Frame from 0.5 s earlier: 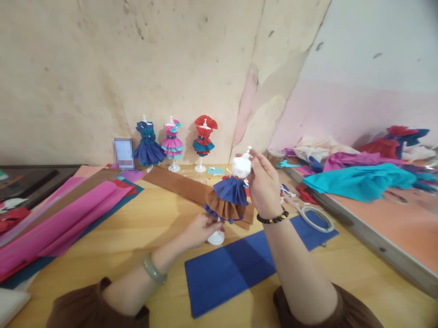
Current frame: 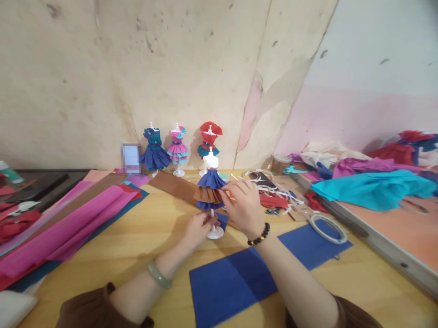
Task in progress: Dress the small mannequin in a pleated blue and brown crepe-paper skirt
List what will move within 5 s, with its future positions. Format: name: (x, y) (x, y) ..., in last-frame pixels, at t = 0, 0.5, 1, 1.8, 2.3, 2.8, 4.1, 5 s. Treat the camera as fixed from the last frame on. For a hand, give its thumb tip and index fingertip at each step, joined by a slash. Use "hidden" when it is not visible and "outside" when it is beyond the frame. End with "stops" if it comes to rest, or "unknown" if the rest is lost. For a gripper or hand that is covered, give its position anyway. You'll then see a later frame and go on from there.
small white mannequin with blue and brown pleated skirt: (211, 187) (215, 188) (216, 188) (216, 187) (212, 185) (213, 186) (214, 188) (229, 194)
left hand: (217, 218)/(217, 224) (218, 220)/(219, 225) (218, 218)/(219, 223) (219, 219)/(219, 223) (218, 217)/(219, 221) (217, 216)/(218, 221) (215, 216)/(217, 221) (228, 227)/(225, 238)
right hand: (223, 190)/(221, 192) (219, 193)/(219, 192) (226, 191)/(221, 189) (224, 196)/(217, 195) (230, 195)/(216, 181) (238, 193)/(222, 183) (219, 202)/(199, 194) (226, 184)/(226, 173)

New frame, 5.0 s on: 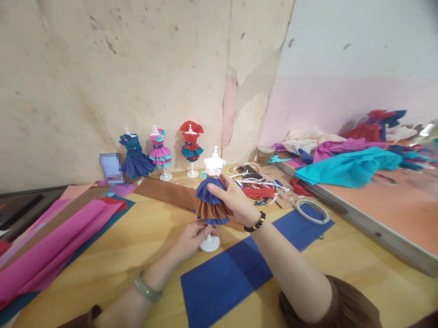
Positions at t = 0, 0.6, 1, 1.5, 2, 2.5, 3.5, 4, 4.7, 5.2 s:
small white mannequin with blue and brown pleated skirt: (213, 194) (193, 185) (194, 186) (190, 186) (192, 185) (191, 185) (189, 185) (187, 184) (192, 184) (195, 185)
left hand: (215, 228)/(216, 238) (205, 216)/(207, 224) (204, 216)/(204, 223) (203, 215)/(202, 224) (203, 214)/(204, 223) (203, 213)/(202, 222) (201, 214)/(203, 217) (201, 212)/(203, 215) (202, 215)/(203, 221) (204, 216)/(206, 221)
right hand: (206, 185)/(207, 173) (200, 198)/(199, 185) (208, 186)/(210, 182) (202, 200)/(201, 197) (208, 200)/(200, 202) (205, 204)/(198, 203) (197, 215)/(194, 214) (199, 210)/(198, 212) (203, 201)/(201, 195) (210, 193)/(204, 191)

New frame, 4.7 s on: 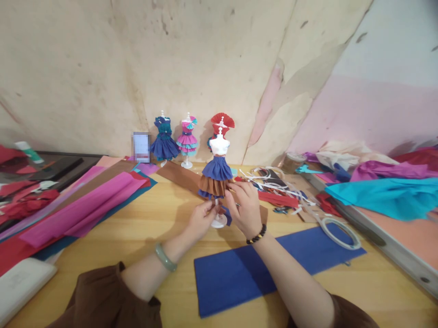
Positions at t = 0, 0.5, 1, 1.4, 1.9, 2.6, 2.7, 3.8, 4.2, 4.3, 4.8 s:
small white mannequin with blue and brown pleated skirt: (218, 174) (220, 175) (219, 174) (225, 175) (219, 174) (237, 184) (236, 184) (237, 182) (243, 186) stops
left hand: (223, 206)/(221, 212) (223, 208)/(223, 213) (217, 203)/(219, 208) (215, 207)/(217, 206) (216, 199)/(215, 195) (215, 207)/(219, 213) stops
right hand: (227, 192)/(225, 187) (235, 186)/(229, 183) (242, 191)/(233, 186) (216, 201)/(213, 191) (212, 214)/(211, 219) (226, 196)/(232, 178) (226, 197)/(231, 178) (225, 203)/(229, 189) (227, 204)/(234, 185) (225, 207)/(229, 189) (231, 202)/(236, 182)

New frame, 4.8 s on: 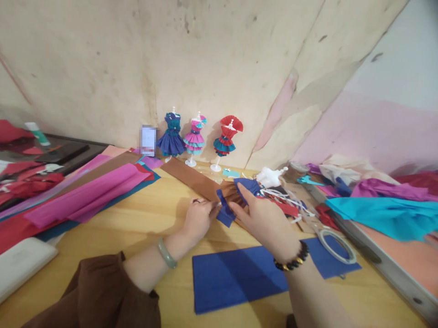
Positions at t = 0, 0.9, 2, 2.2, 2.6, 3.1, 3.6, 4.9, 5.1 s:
small white mannequin with blue and brown pleated skirt: (247, 189) (200, 165) (209, 172) (210, 174) (214, 182) (220, 185) (219, 185) (216, 183) (216, 183)
small black thread snips: (238, 208) (238, 208) (237, 205) (237, 205) (239, 199) hidden hidden (246, 204) (246, 204)
left hand: (218, 205)/(219, 210) (200, 189)/(204, 189) (208, 197)/(207, 202) (209, 199)/(208, 204) (211, 204)/(209, 208) (211, 207)/(212, 211) (210, 207)/(212, 209) (211, 207)/(213, 204) (210, 206)/(212, 204)
right hand: (235, 203)/(241, 184) (216, 236)/(210, 224) unknown

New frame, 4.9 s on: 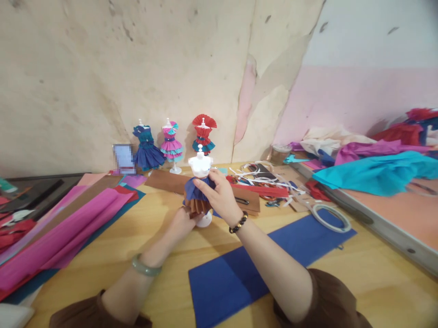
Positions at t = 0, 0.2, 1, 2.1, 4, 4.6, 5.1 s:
small white mannequin with blue and brown pleated skirt: (199, 189) (199, 189) (191, 183) stops
folded red crepe-paper strip: (264, 190) (264, 190) (264, 190) (245, 188) (257, 215) stops
left hand: (202, 213)/(204, 210) (201, 212)/(203, 210) (194, 206)/(196, 209) (197, 207)/(193, 208) (200, 211)/(193, 218) (138, 209)/(138, 204) unknown
right hand: (195, 179)/(196, 182) (193, 180)/(196, 180) (243, 174)/(242, 188) (263, 203)/(257, 204) (260, 186)/(260, 182) (220, 257)/(210, 259) (208, 305)/(199, 298)

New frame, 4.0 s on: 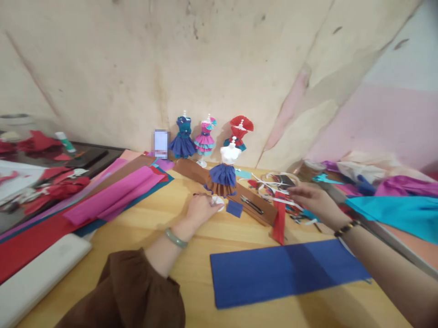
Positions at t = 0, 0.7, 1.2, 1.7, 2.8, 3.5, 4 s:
long blue crepe-paper sheet: (291, 270) (291, 270) (297, 267) (293, 265) (189, 244) (199, 254) (190, 263)
left hand: (222, 204)/(213, 209) (167, 189)/(166, 184) unknown
right hand: (287, 195)/(287, 191) (241, 248)/(232, 247) (225, 285)/(218, 277) (228, 277)/(220, 272) (235, 255)/(227, 248) (251, 250)/(247, 247) (251, 291)/(249, 282)

